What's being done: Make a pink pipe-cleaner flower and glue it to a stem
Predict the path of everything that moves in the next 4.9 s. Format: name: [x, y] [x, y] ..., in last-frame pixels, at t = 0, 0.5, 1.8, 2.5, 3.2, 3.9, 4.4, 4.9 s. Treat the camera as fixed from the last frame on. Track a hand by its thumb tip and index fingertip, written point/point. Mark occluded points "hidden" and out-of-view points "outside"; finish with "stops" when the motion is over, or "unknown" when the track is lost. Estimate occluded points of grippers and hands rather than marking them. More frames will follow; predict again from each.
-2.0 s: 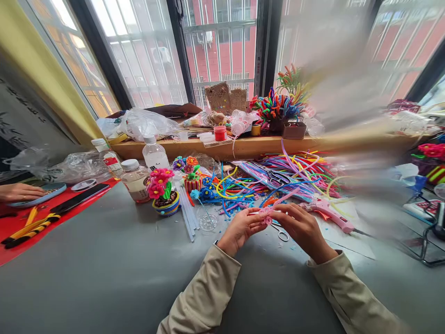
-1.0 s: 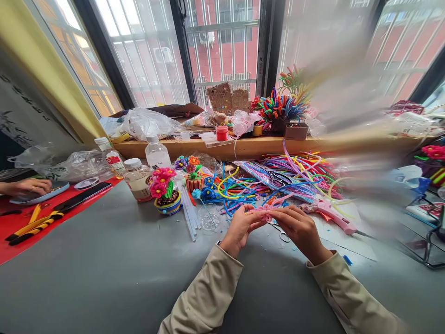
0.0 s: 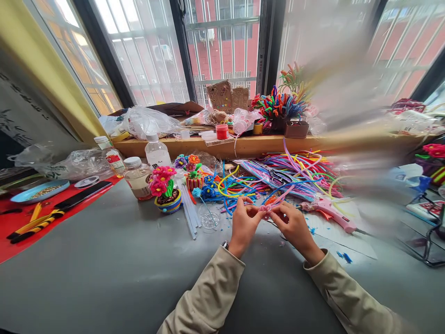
pink pipe-cleaner flower: [266, 211] [265, 207] [266, 212] [266, 210] [267, 211] [264, 209] [263, 210] [271, 203]
left hand: [268, 210]/[253, 203] [264, 206]/[250, 202] [266, 209]/[252, 203] [268, 210]/[253, 202] [270, 212]/[255, 203] [268, 209]/[252, 203] [264, 211]/[255, 197] [263, 199]/[263, 200]
right hand: [270, 213]/[269, 216] [273, 210]/[270, 213] [274, 216]/[269, 214] [273, 212]/[270, 217] [272, 212]/[269, 219] [269, 213]/[267, 217] [292, 196]/[276, 208] [272, 215]/[267, 223]

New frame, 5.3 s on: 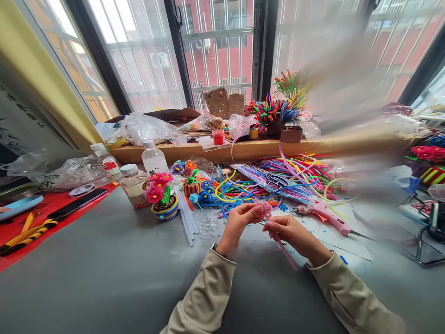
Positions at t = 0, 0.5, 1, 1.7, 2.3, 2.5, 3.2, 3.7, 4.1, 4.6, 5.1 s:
pink pipe-cleaner flower: [264, 211] [265, 214] [258, 210] [263, 217] [258, 211] [255, 208] [254, 209] [252, 208] [250, 207] [250, 210] [255, 214]
left hand: [261, 207]/[262, 207] [267, 213]/[269, 214] [260, 208]/[261, 209] [266, 213]/[266, 212] [259, 211]/[249, 203] [255, 208]/[242, 202] [255, 209]/[240, 204] [253, 208]/[238, 202] [249, 206]/[235, 202] [251, 207]/[238, 203] [256, 211]/[245, 206]
right hand: [267, 223]/[263, 232] [265, 225]/[263, 233] [254, 222]/[256, 231] [264, 224]/[269, 233] [264, 227]/[266, 235] [263, 226]/[265, 235] [260, 222]/[259, 231] [260, 224]/[264, 240] [259, 227]/[264, 243] [312, 209]/[316, 218] [315, 218]/[323, 216]

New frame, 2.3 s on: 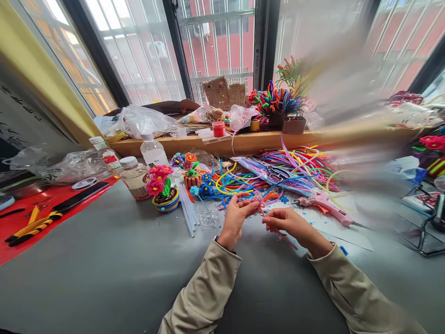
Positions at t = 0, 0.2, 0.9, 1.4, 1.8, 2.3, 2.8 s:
pink pipe-cleaner flower: [259, 203] [256, 200] [254, 202] [252, 201] [250, 200] [250, 202] [255, 206]
left hand: [259, 203]/[249, 196] [256, 200]/[243, 195] [255, 201]/[241, 196] [253, 200]/[238, 195] [250, 198]/[236, 194] [251, 199]/[238, 195] [256, 203]/[245, 198]
right hand: [264, 219]/[267, 226] [264, 218]/[266, 226] [260, 214]/[259, 222] [260, 216]/[264, 231] [259, 219]/[264, 234] [313, 201]/[317, 210] [316, 210]/[324, 208]

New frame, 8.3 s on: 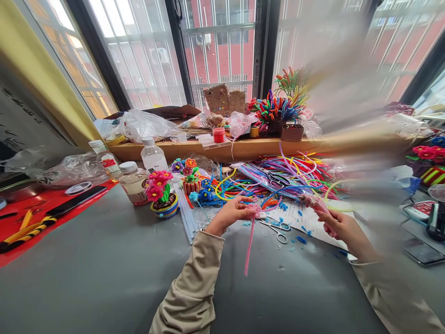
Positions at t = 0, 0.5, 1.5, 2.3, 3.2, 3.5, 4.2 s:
right hand: [316, 212]/[317, 220] [313, 219]/[322, 220] [322, 211]/[325, 198] [320, 211]/[327, 205] [318, 211]/[326, 203] [319, 209]/[329, 202] [318, 214]/[323, 205]

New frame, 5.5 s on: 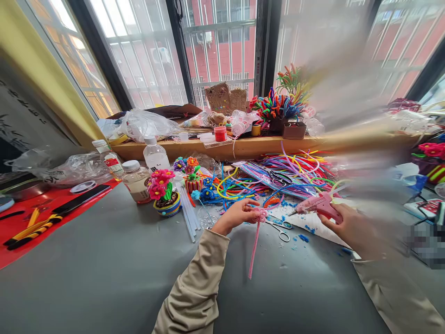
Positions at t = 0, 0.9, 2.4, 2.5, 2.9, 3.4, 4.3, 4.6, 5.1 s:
small silver scissors: [279, 226] [279, 226] [287, 232] [287, 233] [293, 208] [290, 207] [269, 208] [273, 208] [272, 203]
left hand: [265, 214]/[261, 206] [258, 212]/[256, 208] [286, 236]/[286, 229] [286, 233]/[288, 227] [287, 231]/[289, 225] [288, 217]/[291, 208] [264, 193]/[266, 199] [272, 202]/[274, 194] [271, 203]/[271, 191]
right hand: [319, 214]/[326, 208] [319, 211]/[327, 212] [319, 213]/[328, 208] [319, 213]/[327, 209] [319, 212]/[327, 210] [318, 212]/[326, 210] [316, 211]/[318, 213] [315, 212]/[318, 213] [310, 214]/[319, 206]

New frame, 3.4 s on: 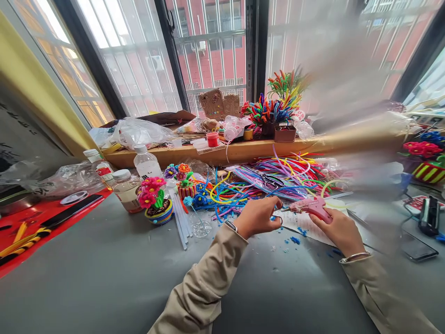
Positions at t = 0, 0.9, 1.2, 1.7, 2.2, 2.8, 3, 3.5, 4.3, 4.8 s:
pink hot glue gun: [311, 206] [305, 205] [303, 205] [301, 207] stops
small silver scissors: [279, 212] [257, 215] [261, 214] [260, 209] [259, 209] [258, 211] [258, 212] stops
left hand: [278, 222]/[281, 212] [254, 199]/[257, 204] [261, 207]/[265, 199] [260, 209]/[262, 196] [261, 209]/[260, 193] [263, 207]/[261, 203] [263, 206]/[261, 205] [259, 203]/[260, 205] stops
right hand: [310, 214]/[318, 213] [306, 214]/[310, 216] [305, 215]/[309, 216] [301, 218]/[309, 209] [300, 219]/[308, 209] [299, 219]/[307, 208] [299, 220]/[306, 210] stops

